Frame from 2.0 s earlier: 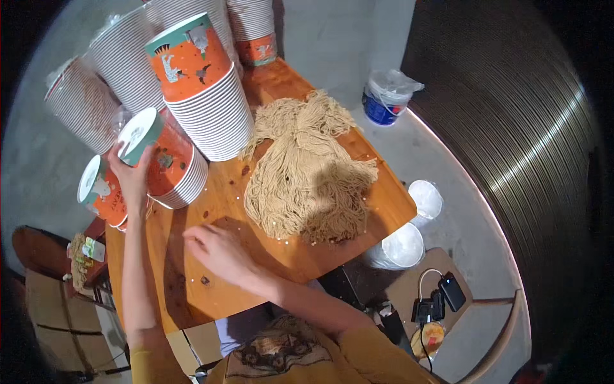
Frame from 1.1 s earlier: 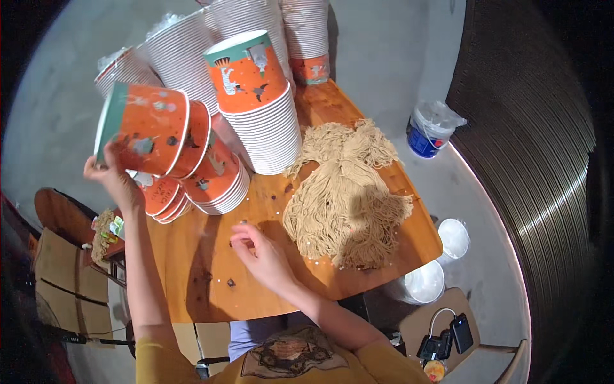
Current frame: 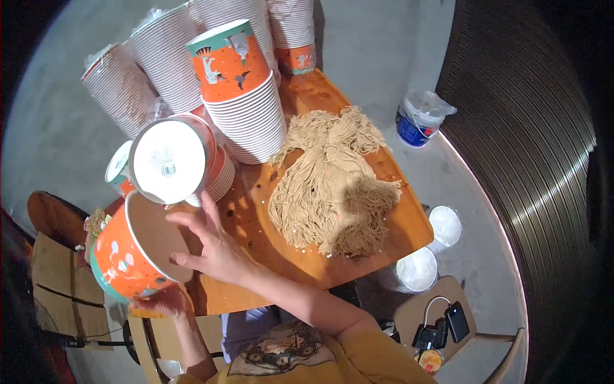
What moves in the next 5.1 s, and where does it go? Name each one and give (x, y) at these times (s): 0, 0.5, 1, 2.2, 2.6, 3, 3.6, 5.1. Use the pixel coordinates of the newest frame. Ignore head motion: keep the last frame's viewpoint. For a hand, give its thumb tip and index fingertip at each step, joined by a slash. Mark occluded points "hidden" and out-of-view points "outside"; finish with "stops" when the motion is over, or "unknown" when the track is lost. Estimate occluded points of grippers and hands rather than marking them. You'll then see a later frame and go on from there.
orange and teal paper bucket: (139, 246) (166, 264) (168, 233) (162, 214) stops
orange and teal paper bucket: (175, 158) (195, 169) (223, 177) (236, 199) stops
left hand: (127, 303)/(124, 273) (168, 284)/(185, 269) (162, 265)/(189, 262) (180, 252)/(177, 235) (264, 277)/(272, 264) (268, 280)/(277, 268) (276, 283)/(286, 272) (244, 324)/(243, 304)
right hand: (176, 258)/(173, 218) (198, 222)/(216, 209) (239, 227)/(244, 213) (239, 262)/(241, 260) (345, 182)/(351, 187) (326, 185)/(329, 186) (315, 183)/(315, 180) (239, 313)/(235, 304)

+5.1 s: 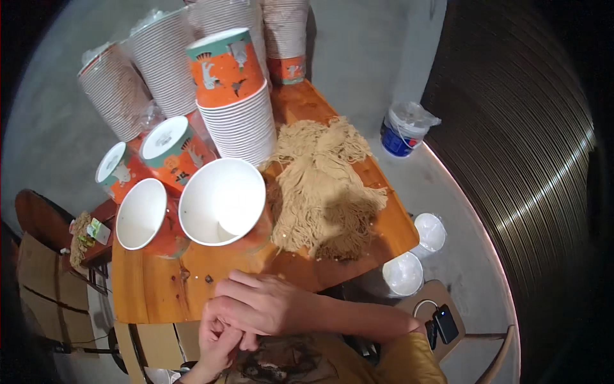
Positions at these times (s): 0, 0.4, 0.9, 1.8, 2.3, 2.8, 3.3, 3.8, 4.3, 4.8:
orange and teal paper bucket: (224, 204) (224, 204) (224, 204) (224, 204) (224, 204) (224, 204) (224, 204) (224, 204) (223, 204) (211, 220)
piece of tan twine: hidden (225, 303) (228, 282) (293, 271) (324, 264) (338, 231) hidden hidden hidden (250, 236)
left hand: (236, 329)/(234, 309) (206, 318)/(212, 320) (227, 290)/(218, 281) (247, 269)/(247, 263) (294, 262)/(298, 237) (316, 243)/(321, 232) (317, 242)/(323, 231) (313, 250)/(325, 236) (254, 233)/(247, 206) (215, 269)/(224, 245)
right hand: (232, 318)/(227, 308) (253, 289)/(243, 279) (229, 291)/(229, 268) (259, 265)/(258, 251) (335, 232)/(336, 225) (345, 236)/(348, 233) (360, 221)/(364, 220) (349, 230)/(349, 226) (301, 232)/(304, 229) (256, 243)/(258, 238)

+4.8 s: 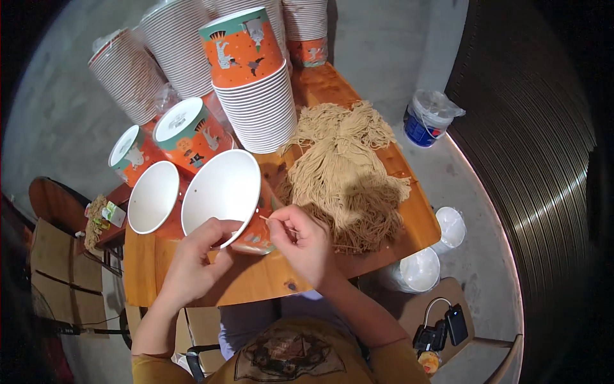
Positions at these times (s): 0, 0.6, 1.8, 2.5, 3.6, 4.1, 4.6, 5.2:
orange and teal paper bucket: (228, 202) (236, 204) (233, 203) (233, 206) (234, 203) (234, 203) (236, 206) (243, 205)
piece of tan twine: (268, 220) (272, 252) (273, 230) (270, 228) (264, 221) (255, 225) (271, 231) (273, 214)
left hand: (229, 253)/(239, 228) (255, 264)/(263, 231) (257, 234)/(262, 220) (260, 230)/(263, 223) (259, 228)/(261, 202) (254, 220)/(255, 217) (264, 225)/(270, 225) (260, 219)/(264, 219)
right hand: (274, 228)/(276, 223) (280, 255)/(283, 255) (276, 236)/(281, 229) (270, 233)/(277, 226) (258, 229)/(261, 222) (267, 218)/(262, 219) (272, 185)/(259, 194) (277, 233)/(282, 230)

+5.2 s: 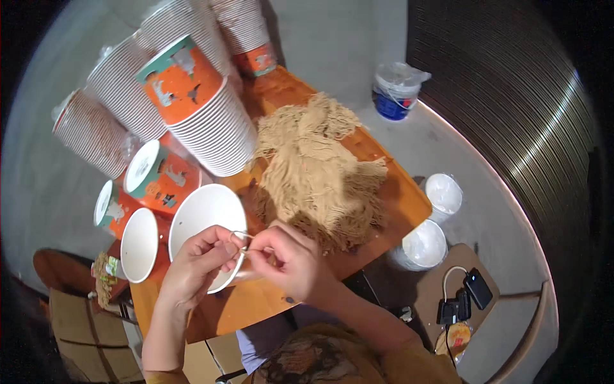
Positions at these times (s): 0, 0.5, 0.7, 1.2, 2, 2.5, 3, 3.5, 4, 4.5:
piece of tan twine: (244, 236) (244, 246) (235, 245) (254, 251) (253, 259) (240, 267) (247, 260) (244, 254) (246, 255) (250, 257)
left hand: (232, 245)/(237, 244) (232, 250)/(236, 242) (231, 251)/(233, 239) (236, 256)/(230, 243) (237, 262)/(234, 253) (232, 265)/(229, 258) (233, 262)/(221, 248) (235, 260)/(223, 235) (243, 262)/(236, 239) (240, 260)/(236, 256)
right hand: (253, 255)/(257, 250) (236, 272)/(242, 265) (249, 263)/(244, 256) (248, 261)/(250, 233) (251, 261)/(253, 253) (246, 272)/(246, 266) (243, 266)/(250, 260) (247, 257)/(248, 247) (253, 256)/(252, 249) (259, 259)/(259, 252)

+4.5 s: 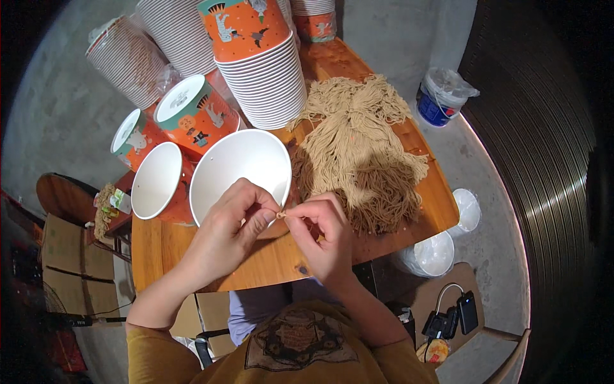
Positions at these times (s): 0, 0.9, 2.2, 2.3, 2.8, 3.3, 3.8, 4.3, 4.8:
piece of tan twine: (282, 215) (288, 220) (285, 222) (277, 218) (260, 220) (275, 220) (285, 226) (291, 224) (248, 221)
left hand: (272, 216)/(268, 211) (271, 217)/(268, 214) (267, 215)/(263, 214) (264, 213)/(258, 213) (254, 208)/(243, 214) (255, 209)/(251, 203) (272, 233)/(278, 214) (266, 224)/(262, 211) (253, 252)/(242, 241)
right hand: (290, 220)/(293, 212) (275, 229)/(286, 205) (279, 222)/(287, 214) (280, 225)/(286, 218) (265, 234)/(271, 227) (291, 231)/(294, 224) (286, 232)/(292, 222) (296, 236)/(298, 232) (255, 211)/(258, 202)

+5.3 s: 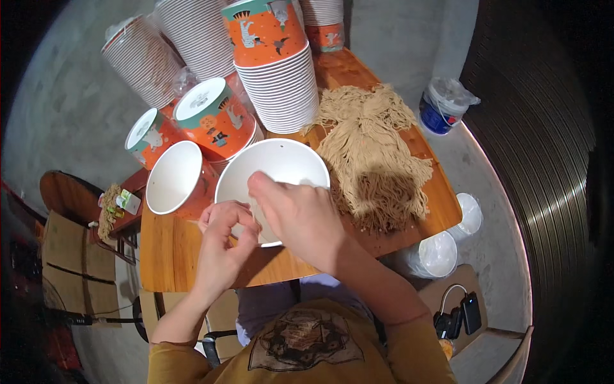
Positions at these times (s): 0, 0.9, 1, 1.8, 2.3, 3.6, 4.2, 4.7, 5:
orange and teal paper bucket: (272, 190) (259, 175) (258, 175) (264, 213) (268, 209) (268, 209) (261, 208) stops
piece of tan twine: (255, 207) (304, 161) (311, 157) (319, 172) (292, 208) (327, 188) (314, 184) stops
left hand: (255, 232)/(252, 233) (215, 209)/(215, 207) (213, 209)/(213, 206) (189, 200)/(188, 180) (300, 254)/(288, 228) (320, 234)/(314, 221) (294, 233)/(294, 223) (295, 231)/(295, 222) (296, 227)/(294, 224)
right hand: (258, 197)/(262, 191) (335, 131)/(326, 135) (349, 131)/(338, 133) (358, 166)/(347, 160) (349, 184)/(332, 174) (321, 242)/(328, 227) (316, 236)/(323, 229) (310, 232)/(317, 228) (311, 227)/(317, 221)

